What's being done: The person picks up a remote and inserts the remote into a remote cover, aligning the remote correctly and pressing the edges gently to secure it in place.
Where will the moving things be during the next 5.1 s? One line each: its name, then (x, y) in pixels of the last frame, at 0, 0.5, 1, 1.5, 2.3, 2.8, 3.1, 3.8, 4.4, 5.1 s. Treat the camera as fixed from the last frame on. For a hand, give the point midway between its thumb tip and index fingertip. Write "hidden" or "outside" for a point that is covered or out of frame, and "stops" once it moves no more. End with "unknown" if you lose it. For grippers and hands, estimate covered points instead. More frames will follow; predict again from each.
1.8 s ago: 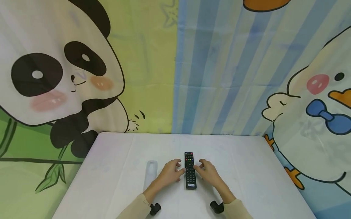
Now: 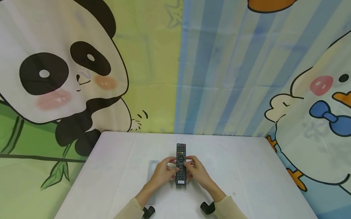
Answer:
black remote control: (181, 164) (182, 159) (184, 153) (181, 157) (181, 159) (183, 163) (183, 164) (168, 155) (162, 152) (159, 152)
left hand: (176, 164) (176, 160) (176, 161) (176, 159) (178, 160) (180, 164) (179, 164) (145, 169) (148, 170) (149, 169)
right hand: (184, 161) (183, 157) (185, 153) (184, 159) (186, 158) (186, 155) (184, 157) (170, 150) (163, 147) (160, 148)

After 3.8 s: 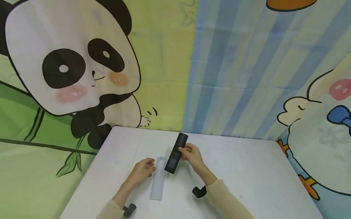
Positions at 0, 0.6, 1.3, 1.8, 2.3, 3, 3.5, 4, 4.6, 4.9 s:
black remote control: (176, 153) (170, 149) (167, 150) (167, 151) (173, 149) (186, 149) (187, 149) (181, 142) stops
translucent remote cover: (159, 178) (159, 178) (158, 178) (157, 178) (160, 178) (176, 177) (182, 178) (185, 174) (185, 169) (183, 169)
left hand: (153, 165) (156, 166) (156, 166) (157, 163) (162, 160) (176, 162) (181, 164) (179, 157) stops
right hand: (178, 148) (171, 145) (168, 146) (168, 146) (174, 143) (187, 143) (189, 143) (191, 159) (189, 163) (187, 163)

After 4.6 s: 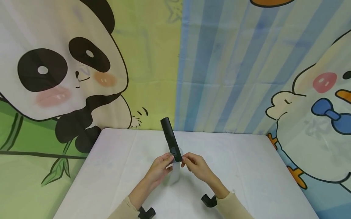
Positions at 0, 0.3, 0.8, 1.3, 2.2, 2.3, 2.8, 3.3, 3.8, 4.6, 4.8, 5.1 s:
black remote control: (172, 140) (171, 140) (172, 140) (176, 141) (177, 149) (177, 148) (177, 151) (172, 147) (176, 149) (180, 148) stops
translucent remote cover: (175, 169) (173, 169) (175, 172) (174, 173) (172, 185) (171, 184) (173, 184) (172, 180) (178, 181) stops
left hand: (175, 156) (174, 156) (172, 156) (171, 158) (172, 163) (171, 161) (175, 163) (172, 159) (174, 160) (174, 164) (175, 164) (176, 162)
right hand: (180, 162) (179, 162) (181, 163) (180, 163) (176, 144) (175, 144) (175, 147) (180, 160) (179, 156) (179, 145) stops

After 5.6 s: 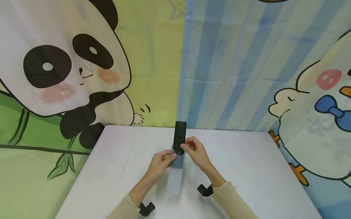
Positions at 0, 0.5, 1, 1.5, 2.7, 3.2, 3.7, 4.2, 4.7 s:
black remote control: (179, 144) (176, 150) (175, 153) (175, 150) (179, 149) (178, 151) (179, 152) (175, 160) (177, 162)
translucent remote cover: (176, 172) (181, 178) (181, 181) (182, 175) (173, 173) (173, 173) (177, 175) (173, 182) (177, 180)
left hand: (175, 155) (170, 147) (172, 145) (172, 144) (171, 165) (172, 161) (176, 155) (174, 145) (175, 146)
right hand: (181, 146) (183, 159) (182, 158) (181, 154) (181, 141) (180, 143) (185, 150) (182, 157) (184, 150)

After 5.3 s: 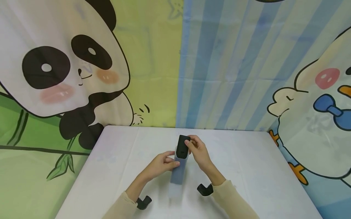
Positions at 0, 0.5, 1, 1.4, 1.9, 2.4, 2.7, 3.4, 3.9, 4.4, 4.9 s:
black remote control: (180, 159) (179, 159) (179, 158) (179, 157) (183, 160) (178, 160) (177, 158) (176, 154) (180, 156) (183, 158) (188, 154)
translucent remote cover: (177, 177) (176, 174) (176, 172) (175, 169) (182, 156) (179, 152) (178, 150) (178, 147) (181, 148) (185, 152) (188, 147)
left hand: (178, 159) (175, 166) (176, 162) (176, 161) (176, 158) (175, 157) (178, 165) (178, 160) (181, 162) (183, 162) (180, 166)
right hand: (183, 141) (182, 139) (181, 138) (187, 138) (179, 157) (181, 153) (181, 153) (182, 156) (186, 157) (184, 153) (187, 145)

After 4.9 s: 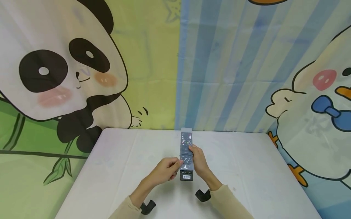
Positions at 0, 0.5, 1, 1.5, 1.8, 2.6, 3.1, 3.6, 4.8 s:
black remote control: (186, 156) (185, 155) (177, 155) (173, 152) (174, 151) (184, 154) (184, 152) (182, 154) (182, 154)
translucent remote cover: (186, 150) (184, 151) (178, 150) (174, 147) (175, 147) (185, 149) (185, 148) (183, 151) (183, 152)
left hand: (178, 168) (176, 174) (177, 158) (172, 154) (173, 153) (183, 169) (186, 169) (181, 157) (180, 156)
right hand: (186, 147) (183, 147) (180, 151) (180, 154) (180, 156) (185, 154) (183, 148) (182, 151) (182, 155)

